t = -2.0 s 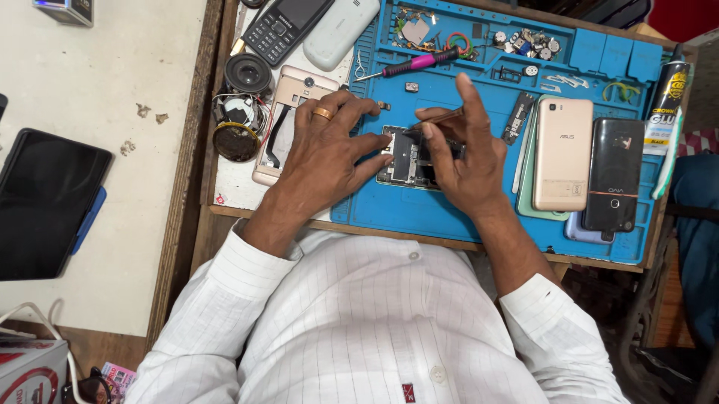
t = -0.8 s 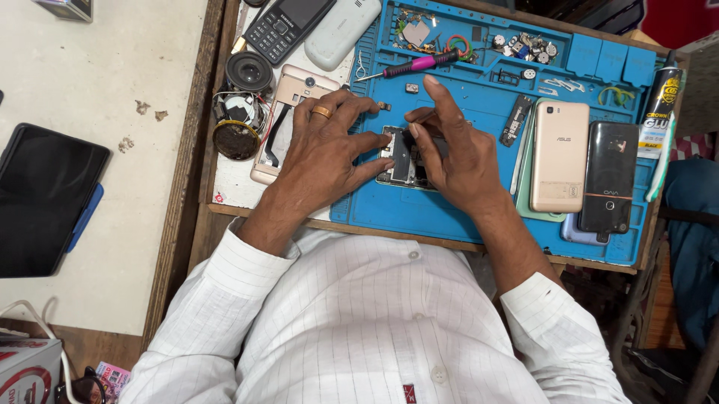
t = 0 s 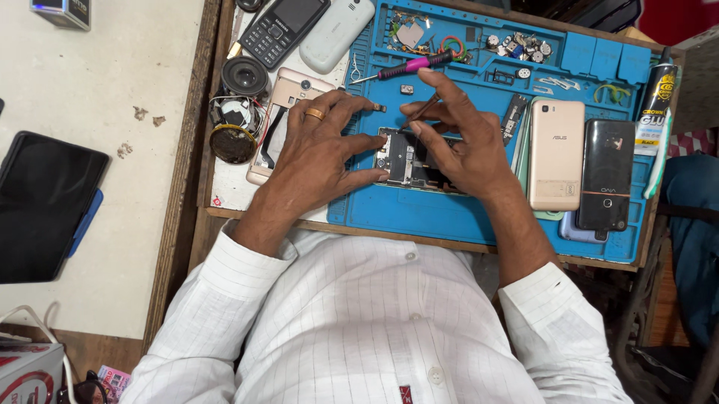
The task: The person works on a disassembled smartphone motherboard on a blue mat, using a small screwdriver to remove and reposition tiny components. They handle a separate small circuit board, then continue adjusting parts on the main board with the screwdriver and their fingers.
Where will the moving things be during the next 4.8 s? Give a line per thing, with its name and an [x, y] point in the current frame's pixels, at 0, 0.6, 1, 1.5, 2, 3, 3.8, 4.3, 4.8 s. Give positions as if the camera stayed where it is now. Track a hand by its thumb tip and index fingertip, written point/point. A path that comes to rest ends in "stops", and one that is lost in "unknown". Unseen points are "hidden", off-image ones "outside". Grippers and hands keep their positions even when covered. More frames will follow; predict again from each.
copper precision screwdriver: [424, 109] [416, 118] [417, 112] [413, 117] [409, 118] [409, 115] [409, 117] [406, 119] [477, 94]
left hand: [383, 185]/[378, 149] [373, 194]/[379, 150] stops
right hand: [412, 126]/[424, 69] [400, 127]/[413, 84] [397, 122]/[415, 73] [392, 122]/[407, 85] [396, 129]/[401, 86] [393, 132]/[404, 83] [397, 131]/[403, 82] [384, 121]/[398, 94] [442, 105]/[499, 57]

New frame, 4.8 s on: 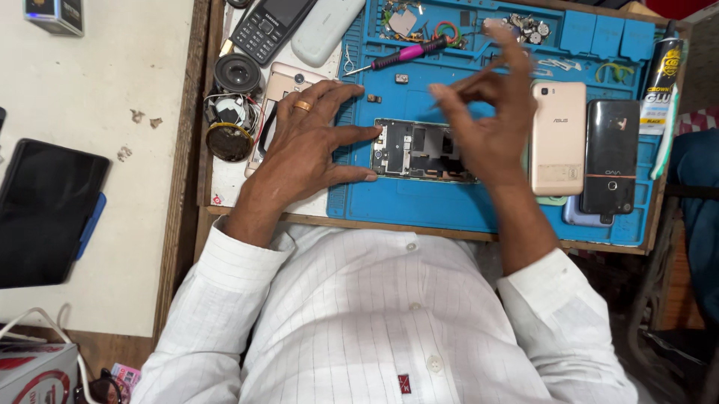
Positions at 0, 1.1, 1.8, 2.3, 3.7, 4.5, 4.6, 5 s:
copper precision screwdriver: [472, 79] [491, 116] [483, 123] [437, 138] [445, 152] [442, 157] [444, 152] [413, 147]
left hand: [371, 187]/[374, 138] [368, 192]/[369, 132] [367, 189]/[357, 153] [396, 193]/[391, 167] [402, 177]/[391, 170] [402, 175]/[394, 166] [402, 175]/[393, 163] [360, 141]/[352, 127]
right hand: [437, 91]/[492, 38] [477, 117]/[512, 79] [474, 122]/[510, 78] [434, 133]/[457, 86] [436, 154]/[478, 107] [427, 164]/[486, 115] [430, 161]/[496, 112] [402, 158]/[434, 107]

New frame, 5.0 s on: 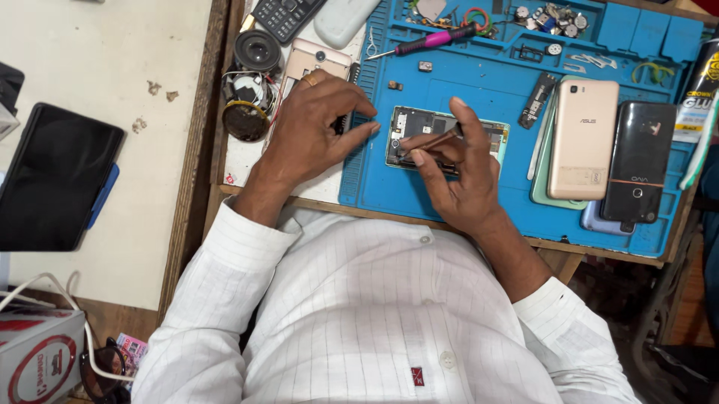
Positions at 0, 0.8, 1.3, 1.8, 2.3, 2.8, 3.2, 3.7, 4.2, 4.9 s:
copper precision screwdriver: [433, 141] [415, 148] [405, 152] [395, 149] [389, 152] [396, 149] [396, 151] [401, 148] [420, 132] [447, 111]
left hand: [378, 131]/[370, 116] [389, 151]/[381, 122] [388, 149]/[381, 120] [385, 137]/[378, 118] [385, 137]/[377, 115] [387, 134]/[376, 115] [386, 134]/[377, 113] [386, 135]/[376, 112] [384, 132]/[376, 112] [390, 152]/[386, 129]
right hand: [419, 151]/[458, 100] [404, 157]/[428, 114] [401, 163]/[404, 124] [391, 161]/[388, 126] [386, 164]/[382, 134] [390, 163]/[389, 129] [393, 166]/[390, 136] [398, 160]/[394, 117] [377, 154]/[379, 126] [431, 119]/[476, 65]

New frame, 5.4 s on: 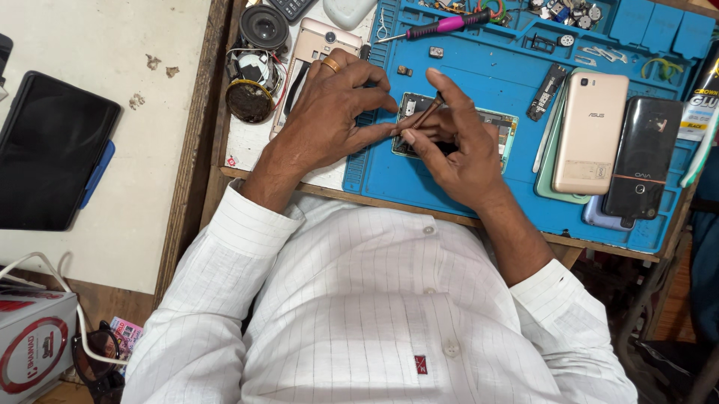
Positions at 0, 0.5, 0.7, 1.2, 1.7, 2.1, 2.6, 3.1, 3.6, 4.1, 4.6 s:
copper precision screwdriver: [424, 117] [422, 118] [411, 127] [406, 131] [407, 129] [407, 128] [408, 127] [414, 126] [406, 131] stops
left hand: [394, 139]/[390, 111] [396, 138]/[390, 110] [396, 137]/[389, 110] [390, 136]/[390, 107] [387, 130]/[383, 109] [381, 127]/[378, 101] [389, 131]/[387, 106] [392, 135]/[390, 106] [396, 132]/[389, 104] [392, 128]/[389, 104] [391, 128]/[388, 104]
right hand: [409, 133]/[434, 73] [407, 133]/[427, 77] [400, 142]/[410, 96] [389, 141]/[400, 101] [392, 152]/[385, 118] [390, 148]/[391, 109] [402, 143]/[407, 97] [402, 142]/[413, 91] [391, 144]/[400, 106] stops

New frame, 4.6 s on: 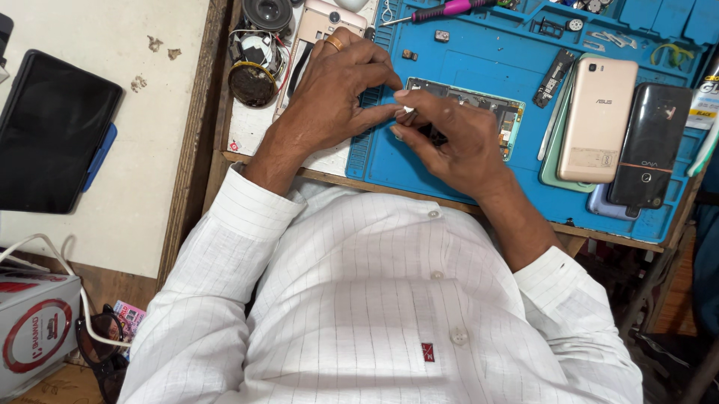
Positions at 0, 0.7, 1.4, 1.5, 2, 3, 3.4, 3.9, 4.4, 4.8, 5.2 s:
copper precision screwdriver: [409, 117] [416, 113] [420, 114] [420, 113] [423, 114] [480, 119] [472, 121] [466, 122] [461, 124] [451, 125] [448, 122]
left hand: [396, 115]/[393, 90] [400, 117]/[395, 89] [399, 116]/[395, 89] [399, 116]/[396, 89] [398, 118]/[396, 89] [411, 150]/[411, 121] [413, 150]/[411, 126] [412, 150]/[410, 126] [410, 150]/[410, 126] [410, 152]/[409, 125] [409, 157]/[408, 125]
right hand: [395, 131]/[404, 90] [404, 129]/[412, 81] [405, 136]/[421, 77] [404, 135]/[421, 76] [411, 130]/[426, 76] [460, 129]/[502, 83] [455, 129]/[492, 83] [447, 133]/[483, 85] [442, 136]/[474, 89] [437, 140]/[459, 93] [429, 139]/[452, 92]

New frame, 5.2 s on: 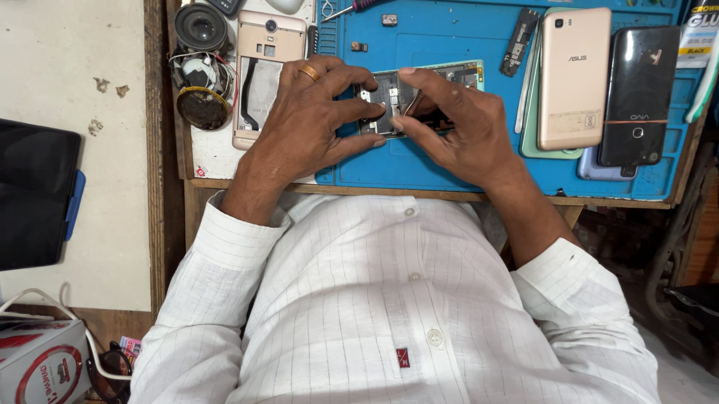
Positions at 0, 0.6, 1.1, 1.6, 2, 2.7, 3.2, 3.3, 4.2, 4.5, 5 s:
copper precision screwdriver: [411, 107] [417, 104] [417, 108] [412, 108] [419, 107] [489, 52] [496, 58] [498, 59] [518, 49] [481, 76] [458, 91]
left hand: [381, 149]/[375, 116] [368, 160]/[359, 67] [368, 161]/[357, 72] [370, 160]/[357, 71] [371, 161]/[357, 73] [368, 163]/[363, 82] [366, 163]/[362, 83] [364, 165]/[360, 85] [365, 166]/[361, 84] [396, 147]/[384, 109] [411, 142]/[403, 126]
right hand: [397, 127]/[407, 76] [400, 120]/[411, 74] [407, 122]/[414, 78] [401, 124]/[412, 81] [407, 125]/[416, 82] [476, 59]/[527, 11] [488, 61]/[525, 24] [490, 58]/[526, 23] [502, 56]/[562, 6] [484, 75]/[516, 18] [457, 97]/[492, 46]

